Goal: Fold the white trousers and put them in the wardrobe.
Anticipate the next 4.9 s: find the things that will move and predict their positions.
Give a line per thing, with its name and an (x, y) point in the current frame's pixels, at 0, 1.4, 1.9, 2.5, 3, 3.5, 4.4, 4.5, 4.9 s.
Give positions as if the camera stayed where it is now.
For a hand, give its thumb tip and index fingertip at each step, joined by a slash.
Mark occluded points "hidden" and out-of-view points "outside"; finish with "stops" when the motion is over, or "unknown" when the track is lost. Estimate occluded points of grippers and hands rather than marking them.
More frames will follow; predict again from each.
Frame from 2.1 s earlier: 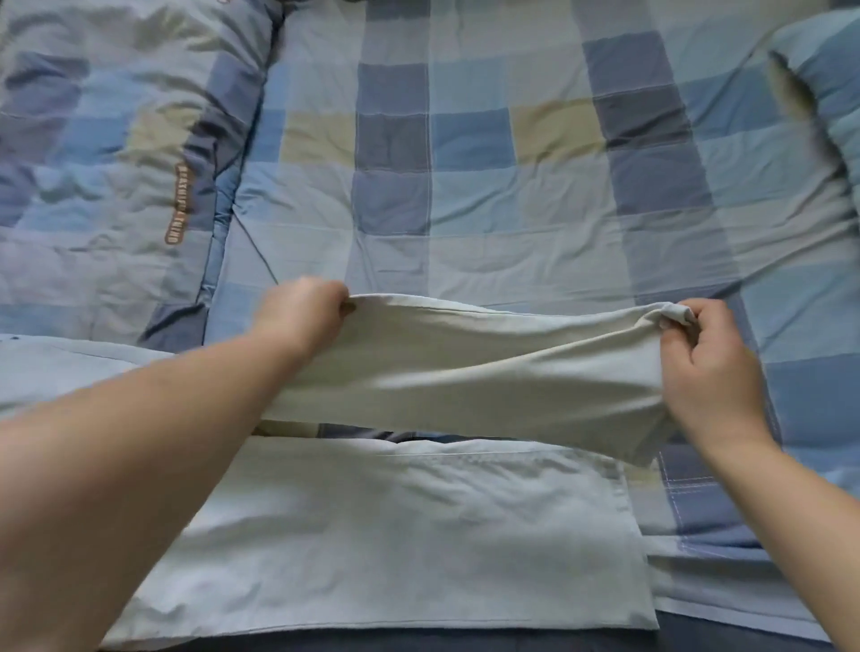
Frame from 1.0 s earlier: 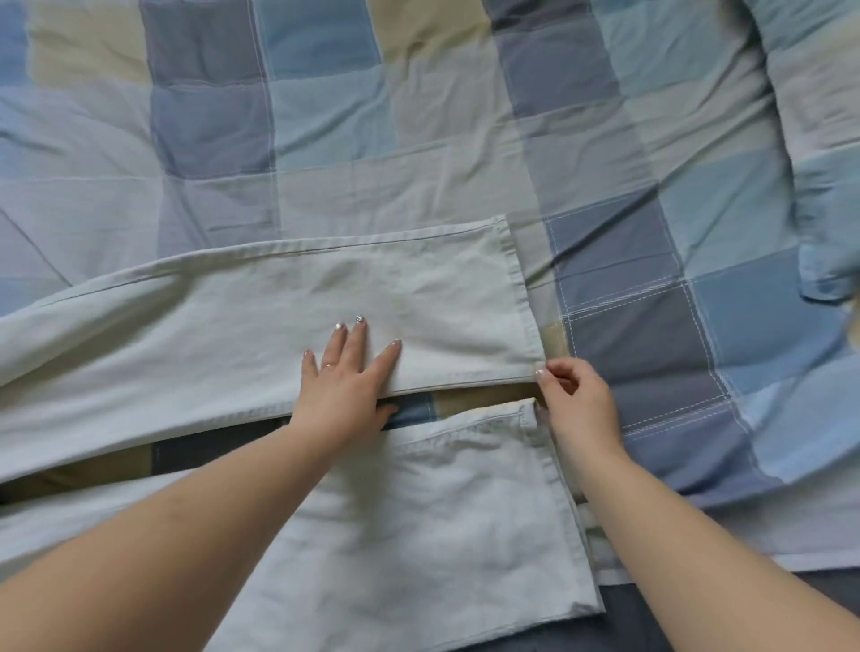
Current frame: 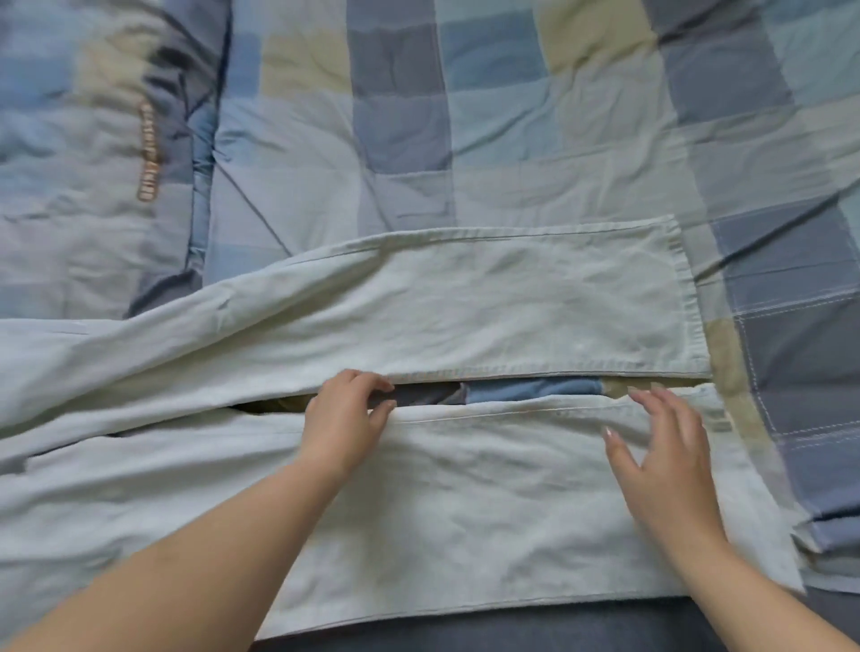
white trousers: (269, 430) (174, 425) (137, 423) (93, 413) (14, 474) (4, 493) (97, 353) (111, 357) (106, 350)
left hand: (389, 395)/(389, 382) outside outside outside outside outside outside outside outside
right hand: (606, 434)/(625, 394) (90, 259)/(102, 239) outside outside outside outside (60, 243)/(53, 251) (65, 263)/(62, 264) (69, 299)/(102, 262)

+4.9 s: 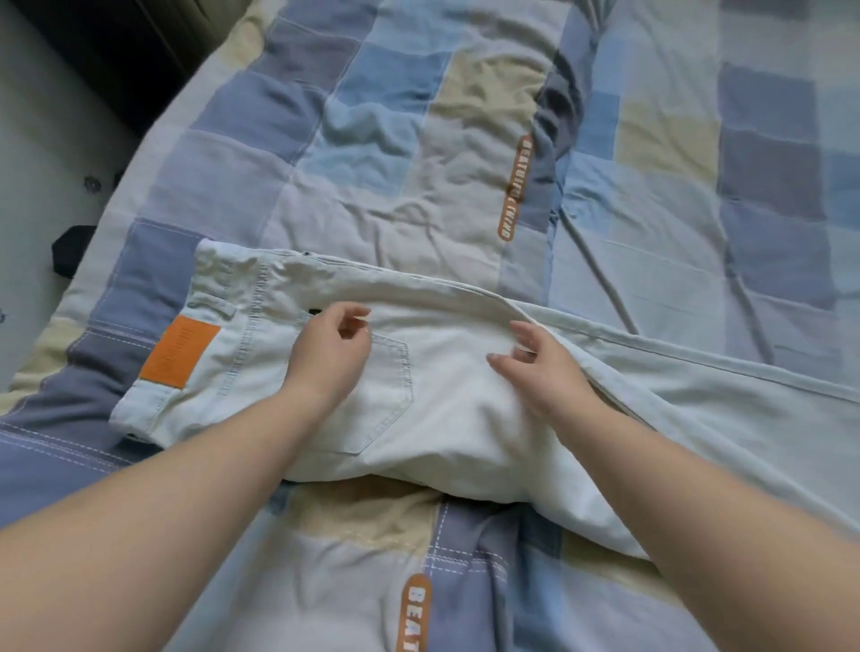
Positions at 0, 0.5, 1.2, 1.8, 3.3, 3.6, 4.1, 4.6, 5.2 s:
white trousers: (497, 417) (639, 452) outside outside outside outside outside outside outside
left hand: (363, 326)/(369, 309) (827, 629)/(848, 631) outside outside outside outside outside outside outside
right hand: (489, 350)/(510, 315) outside outside outside outside outside outside outside outside

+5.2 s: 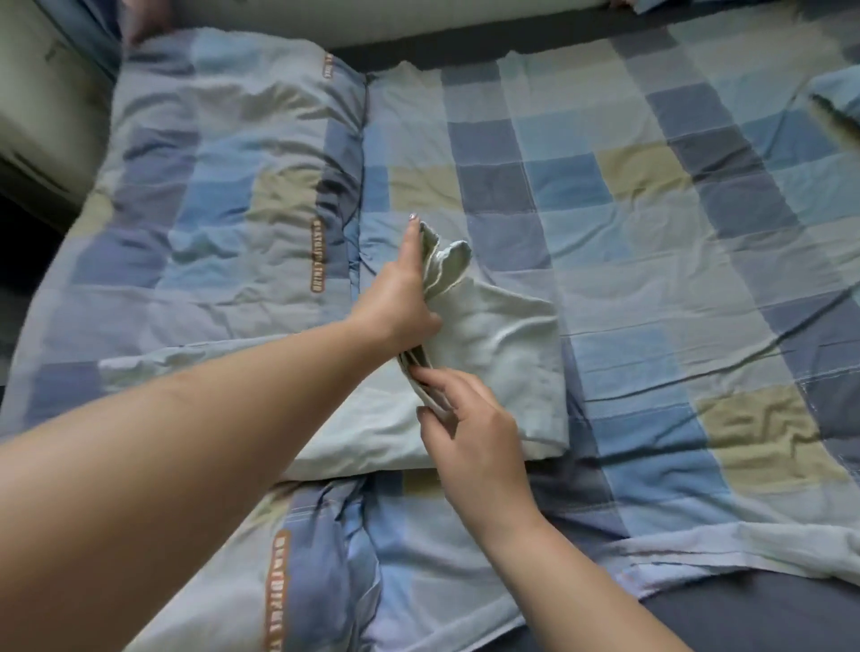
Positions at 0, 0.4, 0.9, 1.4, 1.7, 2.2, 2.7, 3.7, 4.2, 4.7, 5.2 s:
white trousers: (390, 410) (165, 407) (191, 412) (219, 404) (219, 404) (219, 404) (251, 369) (255, 401) (167, 380) (149, 426) (172, 422)
left hand: (431, 312)/(413, 209) (124, 294)/(100, 259) (57, 379)/(34, 350) (273, 395)/(277, 355) (252, 376)/(244, 334) (291, 431)/(294, 400) (402, 323)/(400, 319) (354, 386)/(358, 380) (179, 317)/(180, 310) (80, 411)/(54, 394) (196, 383)/(190, 346)
right hand: (425, 412)/(405, 368) (67, 425)/(52, 395) (19, 481)/(33, 441) (281, 390)/(289, 350) (338, 377)/(362, 340) (374, 430)/(388, 389) (403, 449)/(410, 461) (351, 433)/(352, 416) (90, 441)/(104, 429) (46, 551)/(65, 510) (123, 503)/(161, 445)

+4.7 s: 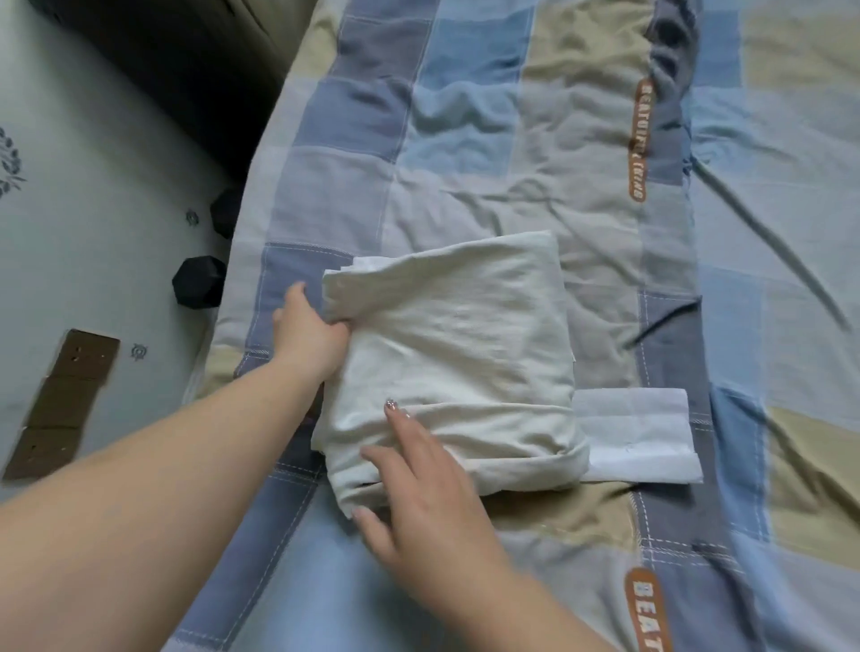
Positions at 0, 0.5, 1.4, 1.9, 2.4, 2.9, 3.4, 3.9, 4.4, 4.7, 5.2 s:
white trousers: (450, 363) (460, 360) (488, 366) (505, 378) (475, 354) (452, 381) (468, 387) (462, 391) (739, 535) hidden hidden
left hand: (345, 318)/(310, 288) (479, 310)/(467, 254) (568, 236)/(557, 237) (555, 218)/(547, 225) (429, 386)/(418, 390) (366, 547)/(363, 550) (409, 383)/(378, 330) (390, 341)/(380, 357) (552, 479)/(508, 435) unknown
right hand: (354, 518)/(363, 460) (410, 458)/(439, 386) (586, 477)/(593, 452) (565, 587)/(583, 566) (481, 486)/(476, 463) (449, 514)/(448, 500) (501, 373)/(520, 311) (533, 367)/(542, 363) outside unknown

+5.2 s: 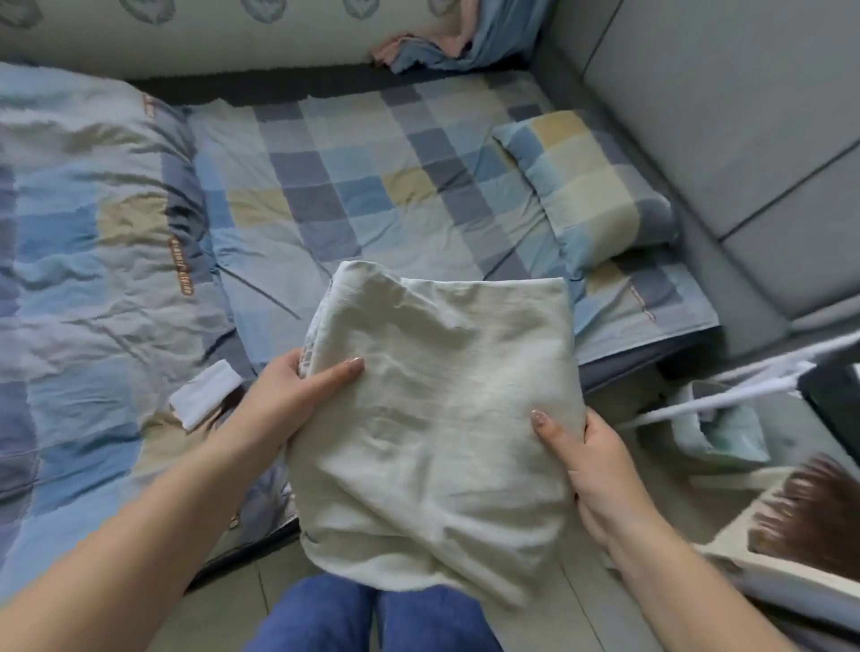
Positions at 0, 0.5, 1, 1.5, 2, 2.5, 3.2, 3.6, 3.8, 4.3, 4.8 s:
white trousers: (437, 430) outside outside outside outside outside outside outside outside outside hidden
left hand: (370, 363)/(353, 361) (783, 636)/(708, 570) outside outside outside outside outside outside outside unknown
right hand: (532, 415)/(531, 398) outside outside outside outside outside outside outside unknown

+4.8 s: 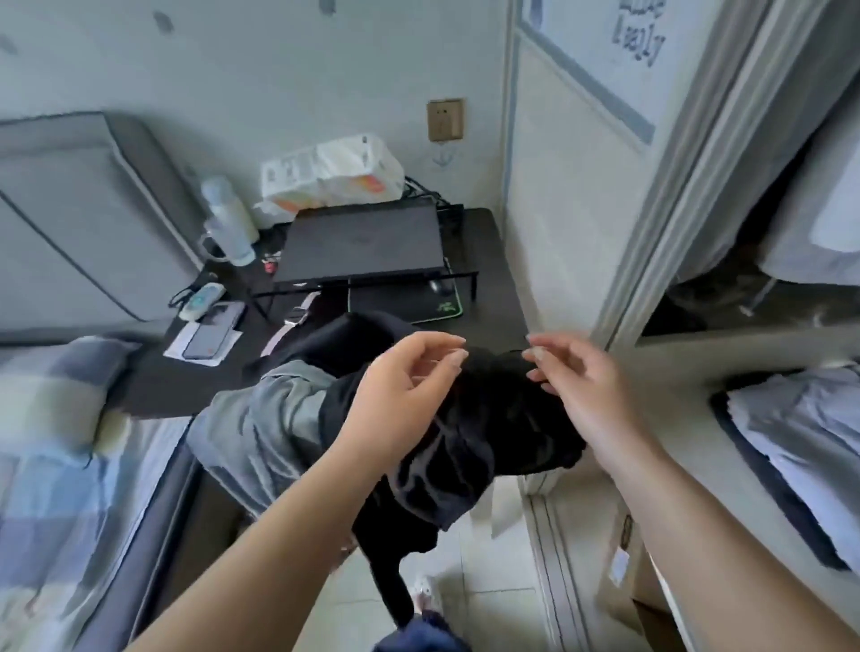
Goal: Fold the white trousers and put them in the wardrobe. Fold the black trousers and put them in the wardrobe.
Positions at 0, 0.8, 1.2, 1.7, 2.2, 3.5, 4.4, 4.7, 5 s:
black trousers: (457, 437) (430, 440) (418, 415) (252, 434) outside hidden hidden hidden hidden
left hand: (461, 355)/(472, 345) (442, 432)/(468, 372) (400, 311)/(403, 316) (30, 282)/(43, 283) unknown
right hand: (531, 351)/(523, 338) (472, 402)/(472, 377) (467, 361)/(457, 313) (243, 299)/(245, 291) unknown

